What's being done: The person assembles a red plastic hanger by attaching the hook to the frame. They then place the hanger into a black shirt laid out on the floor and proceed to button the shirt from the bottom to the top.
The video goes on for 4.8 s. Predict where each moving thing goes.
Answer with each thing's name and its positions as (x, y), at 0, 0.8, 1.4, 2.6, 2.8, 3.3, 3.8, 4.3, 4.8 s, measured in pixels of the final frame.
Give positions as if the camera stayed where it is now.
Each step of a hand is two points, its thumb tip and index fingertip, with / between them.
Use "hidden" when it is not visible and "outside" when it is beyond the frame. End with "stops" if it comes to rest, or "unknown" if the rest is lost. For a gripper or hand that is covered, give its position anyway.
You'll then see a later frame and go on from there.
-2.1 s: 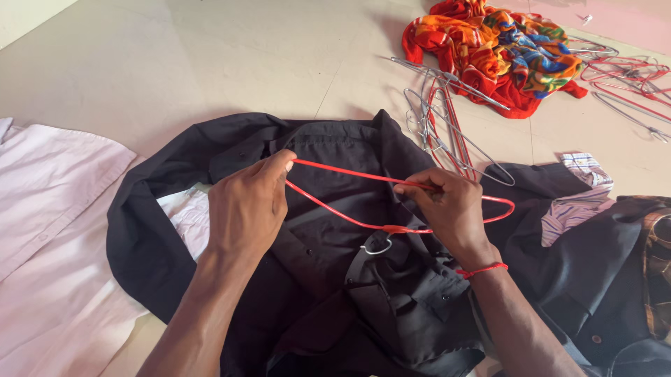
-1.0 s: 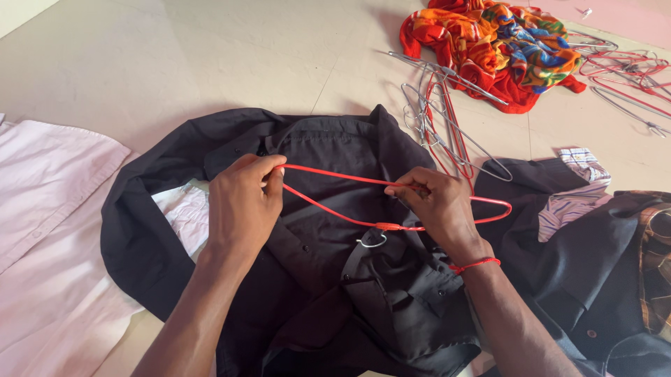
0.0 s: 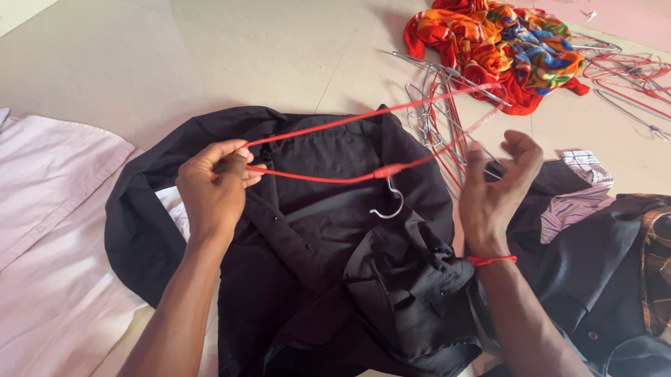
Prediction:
red hanger with metal hook: (380, 145) (359, 183) (329, 198) (337, 217) (330, 207) (319, 183) (320, 192) (328, 221) (325, 198)
left hand: (243, 148)/(249, 141) (294, 187)/(302, 167) (340, 190)/(336, 183) (341, 196)/(332, 207) (341, 192)/(338, 195) (339, 190)/(345, 183) (329, 178)/(323, 175) (324, 190)/(318, 204) (328, 183)/(327, 181)
right hand: (472, 147)/(508, 138) (417, 170)/(438, 169) (392, 186)/(398, 187) (380, 196)/(371, 192) (370, 197)/(368, 191) (399, 206)/(387, 206) (390, 198)/(388, 186) (401, 182)/(392, 175) (383, 205)/(372, 208)

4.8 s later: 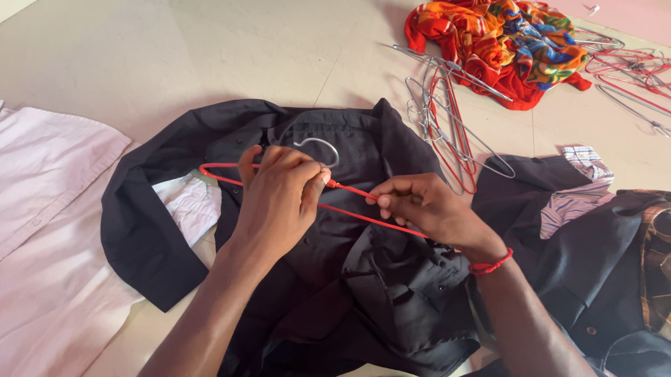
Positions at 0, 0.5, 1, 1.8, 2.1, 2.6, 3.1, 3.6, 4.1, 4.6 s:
red hanger with metal hook: (321, 193) (316, 182) (316, 175) (317, 199) (314, 191) (313, 183) (312, 200) (305, 218) (289, 194) (289, 206)
left hand: (324, 178)/(323, 176) (326, 174)/(327, 158) (330, 193)/(336, 188) (343, 191)/(345, 197) (346, 193)/(347, 199) (345, 203)/(351, 204) (343, 191)/(342, 192) (339, 195)/(334, 191) (324, 173)/(319, 168) (309, 160)/(307, 160)
right hand: (380, 200)/(369, 203) (383, 191)/(373, 212) (369, 219)/(360, 216) (362, 196)/(362, 189) (385, 193)/(371, 198) (378, 218)/(367, 214) (379, 197)/(366, 192) (363, 198)/(353, 188) (414, 178)/(400, 170) (443, 153)/(422, 162)

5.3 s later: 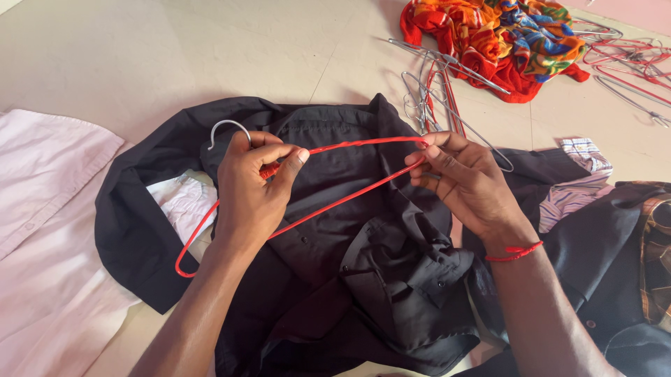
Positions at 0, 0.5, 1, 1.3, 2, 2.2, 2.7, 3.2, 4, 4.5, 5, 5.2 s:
red hanger with metal hook: (281, 199) (290, 209) (346, 248) (315, 220) (288, 199) (276, 199) (319, 227) (297, 205) (272, 127) (358, 152) (411, 211) (412, 210)
left hand: (306, 154)/(300, 151) (319, 167)/(310, 163) (388, 213)/(375, 223) (348, 188)/(340, 184) (313, 172)/(308, 165) (302, 165)/(296, 158) (350, 187)/(339, 189) (325, 183)/(315, 181) (353, 178)/(342, 173) (316, 156)/(320, 155) (299, 140)/(308, 132) (297, 141)/(300, 133)
right hand: (436, 149)/(421, 145) (421, 154)/(422, 160) (441, 159)/(446, 161) (431, 159)/(426, 158) (442, 203)/(425, 203) (425, 187)/(410, 181) (424, 156)/(432, 150) (415, 171)/(411, 155) (371, 175)/(363, 171) (370, 179)/(373, 165) (376, 176)/(400, 169) (378, 172)/(391, 164)

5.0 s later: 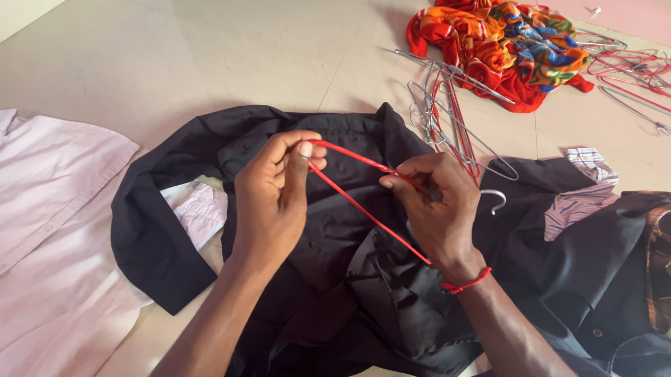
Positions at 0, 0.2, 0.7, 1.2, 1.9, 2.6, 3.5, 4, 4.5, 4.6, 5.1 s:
red hanger with metal hook: (417, 215) (418, 213) (419, 208) (419, 208) (410, 212) (412, 212) (389, 217) (371, 197) (379, 192) (381, 194) (381, 198)
left hand: (311, 146)/(320, 138) (309, 147)/(312, 139) (317, 160)/(323, 163) (318, 167)/(337, 183) (315, 176)/(307, 180) (325, 180)/(338, 198) (286, 176)/(290, 172) (275, 172)/(281, 170) (269, 167)/(270, 169) stops
right hand: (383, 181)/(406, 174) (385, 177)/(397, 170) (392, 173)/(402, 166) (391, 175)/(395, 167) (383, 182)/(388, 171) (388, 178)/(392, 167) (382, 221)/(385, 219) (374, 246)/(415, 178) (387, 228)/(421, 179) (390, 228)/(420, 183) (391, 229)/(417, 188)

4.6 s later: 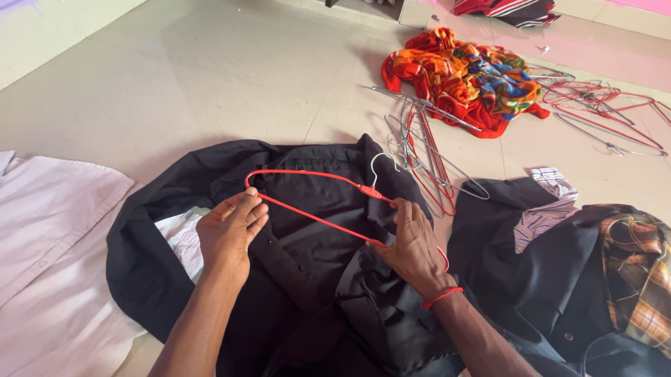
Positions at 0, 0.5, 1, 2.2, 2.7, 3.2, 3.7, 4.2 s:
red hanger with metal hook: (360, 213) (359, 216) (361, 220) (377, 209) (381, 213) (377, 206) (371, 208) (365, 208)
left hand: (254, 191)/(254, 195) (256, 193)/(254, 193) (258, 189)/(266, 189) (266, 198)/(267, 199) (268, 199)/(279, 207) (269, 186)/(272, 186) (260, 189)/(266, 187) (240, 178)/(257, 185)
right hand: (371, 245)/(395, 201) (372, 245)/(392, 206) (374, 256)/(391, 217) (395, 231)/(413, 188) (389, 237)/(408, 197) (388, 229)/(412, 194) (384, 237)/(402, 199) (379, 239)/(400, 197)

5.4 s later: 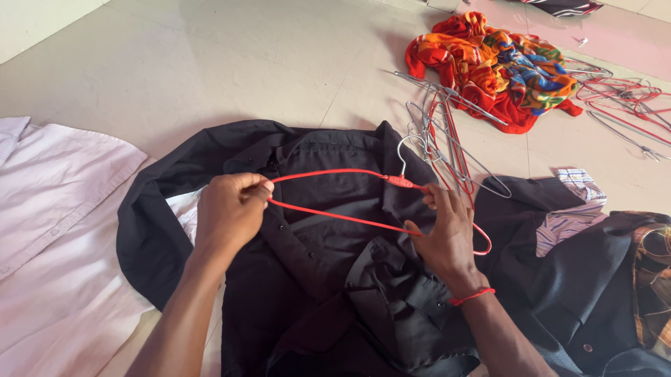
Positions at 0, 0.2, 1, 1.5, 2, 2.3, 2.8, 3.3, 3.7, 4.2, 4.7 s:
left hand: (269, 187)/(269, 186) (279, 190)/(285, 196) (275, 177)/(283, 191) (278, 176)/(271, 178) (264, 168)/(273, 180) (265, 176)/(270, 186) (272, 162)/(283, 164) (288, 185)/(291, 203) (285, 179)/(287, 194) (288, 187)/(286, 183) (288, 191)/(296, 204)
right hand: (407, 228)/(425, 187) (413, 225)/(433, 185) (403, 234)/(419, 194) (405, 224)/(432, 182) (392, 234)/(422, 184) (394, 230)/(421, 184) (407, 222)/(433, 180) stops

